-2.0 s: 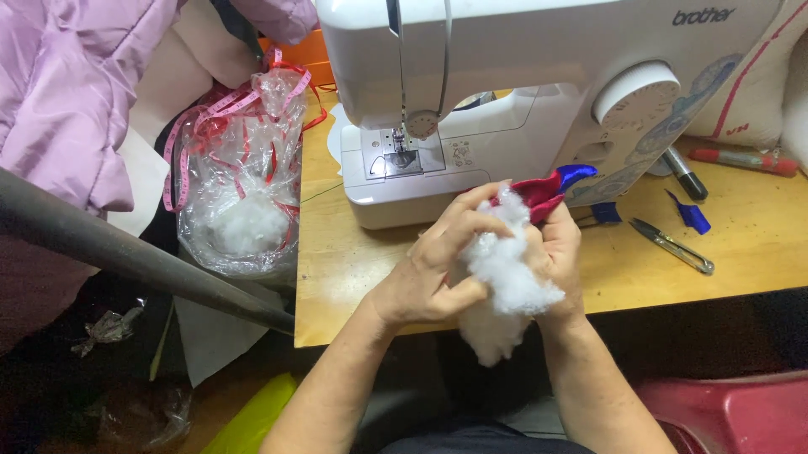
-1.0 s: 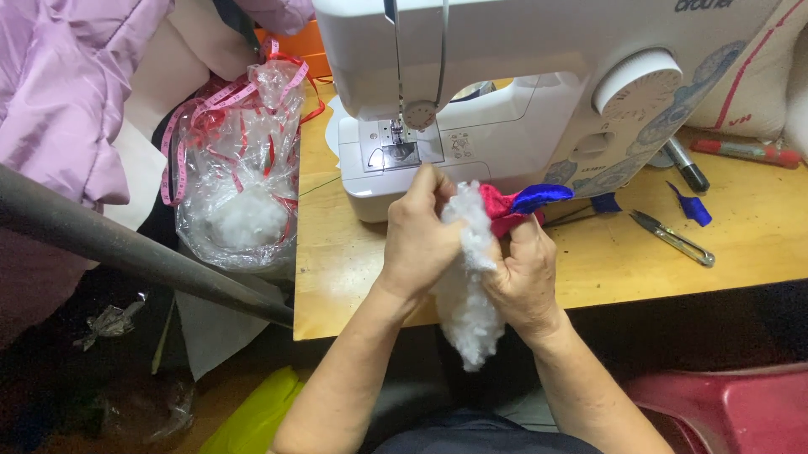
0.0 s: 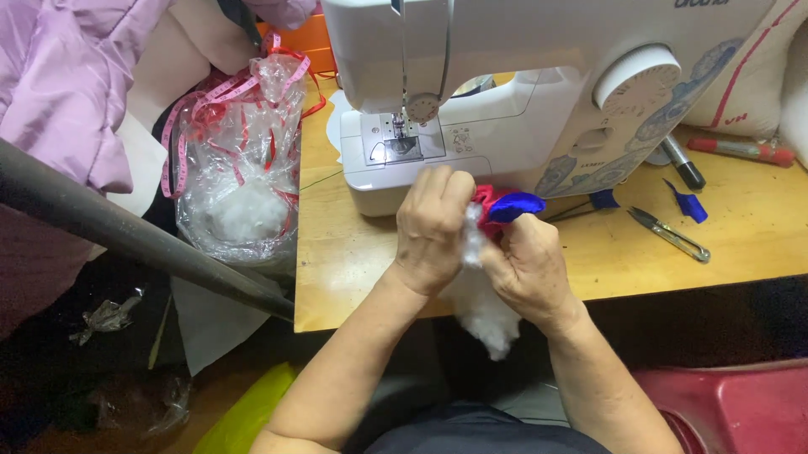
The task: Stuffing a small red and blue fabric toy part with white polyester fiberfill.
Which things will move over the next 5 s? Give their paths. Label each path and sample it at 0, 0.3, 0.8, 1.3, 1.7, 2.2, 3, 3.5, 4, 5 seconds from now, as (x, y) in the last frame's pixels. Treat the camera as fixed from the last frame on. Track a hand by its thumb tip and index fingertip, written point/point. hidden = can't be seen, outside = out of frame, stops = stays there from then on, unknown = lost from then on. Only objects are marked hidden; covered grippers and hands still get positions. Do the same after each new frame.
red and blue satin toy part: (495, 207) (524, 196) (505, 203) (505, 205) (493, 209) (539, 188) (539, 205) (529, 206) (562, 191) (522, 206)
clump of white fiberfill: (480, 288) (490, 266) (480, 285) (486, 286) (481, 296) (482, 256) (483, 235) (484, 262) (520, 254) (489, 275)
left hand: (467, 203)/(463, 210) (475, 228)/(480, 183) (479, 224)/(472, 201) (471, 229)/(474, 225) (470, 238)/(480, 205) (476, 257)/(470, 193) (472, 235)/(464, 201) (483, 219)/(468, 199) (500, 245)/(506, 220) (472, 217)/(473, 220)
right hand: (483, 234)/(489, 236) (503, 214)/(497, 203) (495, 225)/(482, 207) (491, 222)/(481, 212) (484, 229)/(476, 223) (522, 206)/(512, 193) (515, 225)/(501, 218) (508, 233)/(491, 213) (543, 218)/(521, 195) (505, 227)/(487, 214)

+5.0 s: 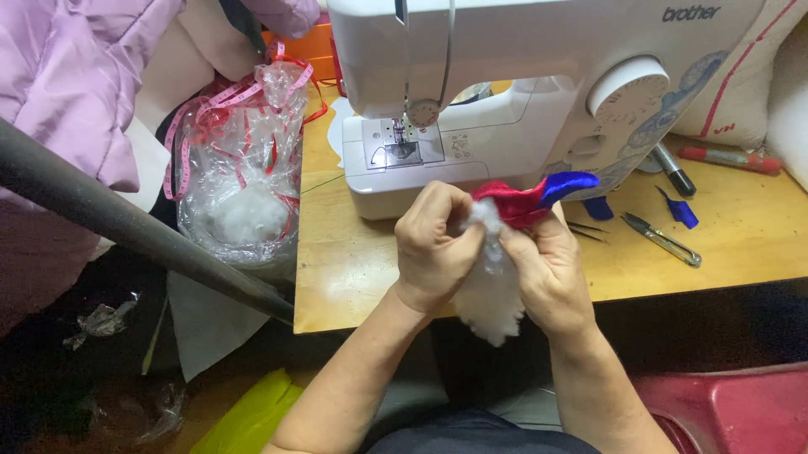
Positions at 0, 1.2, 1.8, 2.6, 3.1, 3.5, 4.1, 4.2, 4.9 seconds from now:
red and blue satin toy part: (520, 204) (539, 192) (527, 209) (511, 198) (537, 192) (516, 204) (535, 193) (531, 199) (509, 208)
clump of white fiberfill: (489, 271) (498, 275) (478, 265) (476, 225) (512, 243) (479, 267) (491, 253) (493, 259) (477, 264)
left hand: (473, 215)/(474, 217) (495, 234)/(490, 185) (466, 238)/(497, 191) (471, 211)/(466, 175) (503, 236)/(504, 229) (481, 220)/(485, 226) (477, 228)/(494, 193) (480, 223)/(486, 178) (476, 210)/(474, 201)
right hand: (504, 224)/(487, 212) (520, 209)/(507, 184) (515, 234)/(496, 206) (500, 223)/(489, 229) (526, 224)/(512, 192) (496, 231)/(490, 234) (507, 217)/(490, 203) (505, 227)/(488, 205) (497, 238)/(481, 218)

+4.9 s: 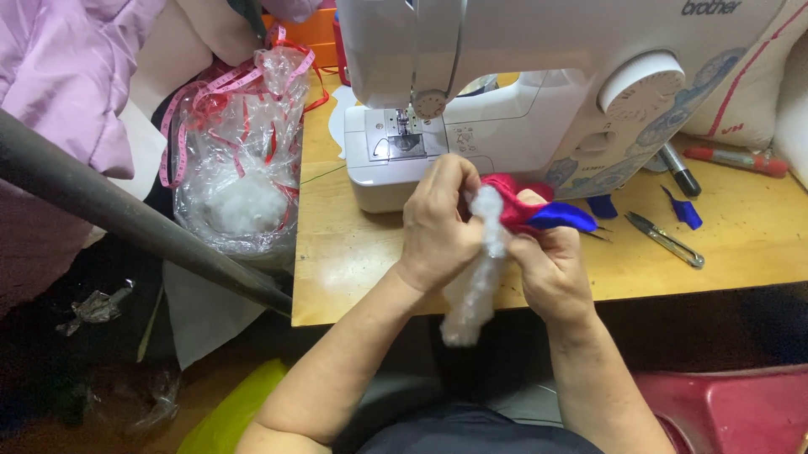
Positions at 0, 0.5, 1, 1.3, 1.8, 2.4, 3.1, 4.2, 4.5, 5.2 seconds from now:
red and blue satin toy part: (516, 206) (534, 199) (545, 199) (536, 196) (516, 201) (536, 195) (512, 209) (502, 205) (554, 184) (537, 222)
clump of white fiberfill: (481, 262) (495, 268) (480, 272) (494, 277) (480, 280) (504, 278) (479, 299) (473, 287) (491, 273) (481, 311)
left hand: (481, 207)/(480, 197) (485, 200)/(492, 213) (486, 223)/(491, 186) (470, 220)/(511, 221) (479, 231)/(476, 230) (481, 236)/(514, 207) (485, 223)/(482, 208) (478, 223)/(487, 207) (489, 226)/(491, 183) (487, 239)/(498, 201)
right hand: (501, 235)/(486, 215) (521, 224)/(518, 204) (514, 228)/(496, 215) (518, 233)/(502, 210) (505, 225)/(491, 211) (518, 220)/(503, 201) (504, 239)/(492, 226) (497, 234)/(485, 212) (539, 218)/(535, 176) (522, 256)/(500, 226)

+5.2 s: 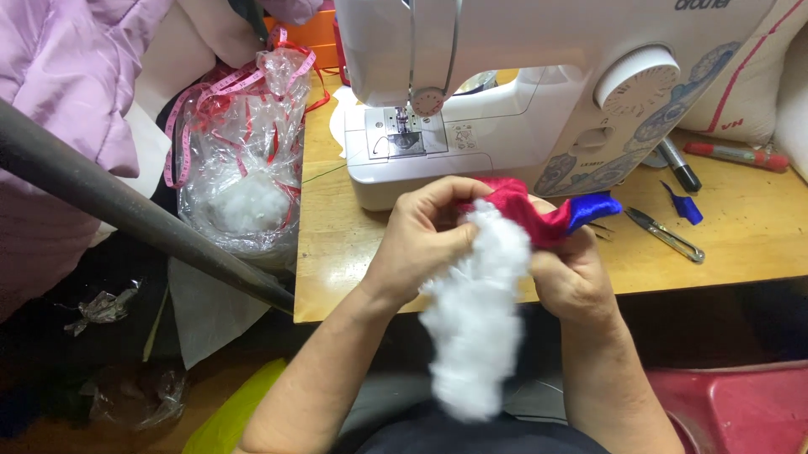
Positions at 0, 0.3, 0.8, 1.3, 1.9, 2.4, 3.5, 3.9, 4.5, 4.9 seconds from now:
red and blue satin toy part: (533, 214) (496, 206) (536, 183) (518, 196) (481, 188) (494, 182) (495, 186) (501, 181) (479, 206) (506, 195)
clump of white fiberfill: (478, 303) (468, 298) (487, 270) (478, 265) (427, 266) (453, 225) (475, 235) (491, 217) (455, 212) (496, 225)
left hand: (485, 232)/(495, 194) (466, 213)/(462, 209) (479, 240)/(486, 181) (495, 224)/(482, 189) (486, 191)/(465, 164) (455, 240)/(446, 191) (470, 205)/(458, 178) (493, 219)/(492, 215) (481, 205)/(453, 207) (498, 230)/(502, 215)
right hand: (518, 248)/(496, 218) (489, 253)/(494, 262) (527, 212)/(509, 188) (517, 228)/(504, 199) (476, 212)/(469, 222) (512, 204)/(510, 203) (503, 218)/(491, 211) (517, 211)/(512, 207) (482, 243)/(477, 251) (528, 217)/(524, 215)

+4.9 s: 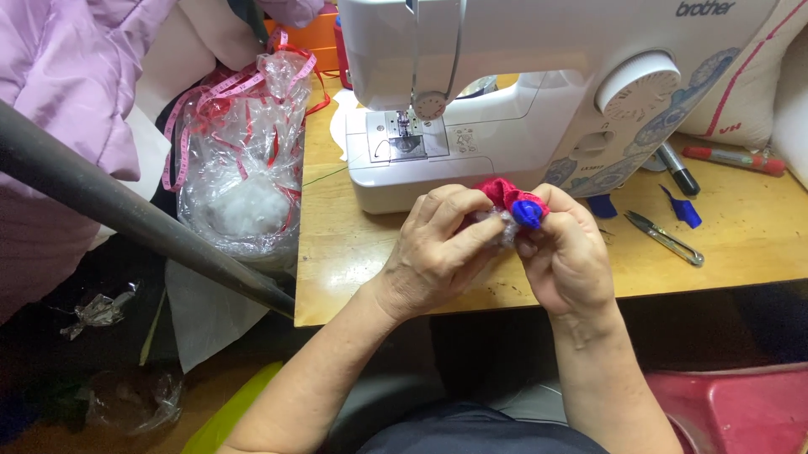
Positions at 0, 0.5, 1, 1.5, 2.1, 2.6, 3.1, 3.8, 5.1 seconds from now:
red and blue satin toy part: (509, 198) (494, 208) (515, 200) (513, 198) (515, 202) (502, 213) (479, 193) (514, 194) (497, 209)
clump of white fiberfill: (500, 228) (495, 220) (490, 213) (488, 249) (478, 268) (470, 273) (485, 264) (496, 225) (517, 232)
left hand: (502, 234)/(506, 218) (486, 220)/(485, 217) (493, 231)/(511, 214) (490, 236)/(494, 213) (479, 230)/(486, 202) (479, 221)/(484, 202) (478, 215)/(467, 211) (490, 242)/(493, 202) (497, 228)/(492, 218)
right hand: (530, 220)/(527, 219) (509, 235)/(507, 232) (539, 219)/(536, 215) (529, 212)/(520, 211) (519, 211)/(515, 229) (491, 239)/(492, 262) (481, 237)/(495, 196) (511, 212)/(528, 203) (517, 222)/(508, 201)

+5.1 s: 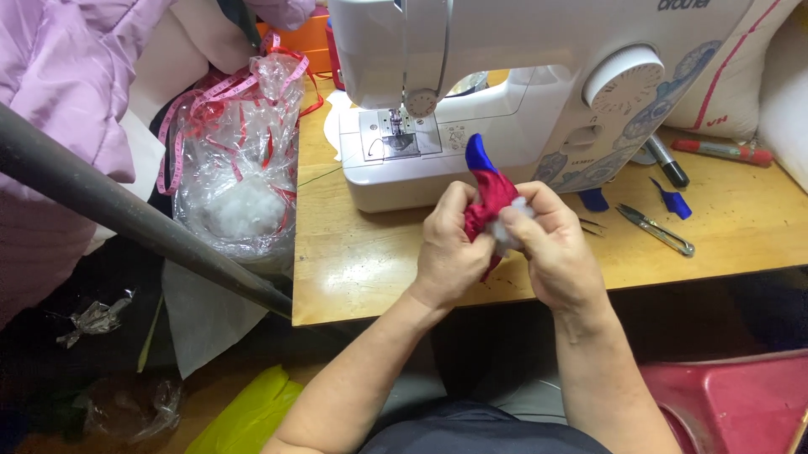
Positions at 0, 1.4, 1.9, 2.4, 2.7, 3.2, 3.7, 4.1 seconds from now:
red and blue satin toy part: (489, 202) (501, 202) (497, 219) (502, 212) (523, 217) (496, 216) (500, 210) (530, 233)
clump of white fiberfill: (509, 224) (518, 211) (522, 199) (530, 203) (527, 205) (521, 208) (520, 211) hidden
left hand: (489, 221)/(484, 211) (498, 252)/(497, 161) (502, 212)/(501, 165) (506, 217)/(493, 164) (531, 238)/(512, 169) (485, 197)/(491, 158) (499, 209)/(493, 159) (540, 252)/(504, 173)
right hand: (509, 214)/(499, 195) (515, 229)/(497, 229) (513, 214)/(527, 190) (498, 245)/(504, 228) (526, 225)/(506, 183) (529, 225)/(549, 174) (507, 249)/(492, 220) (550, 216)/(494, 173)

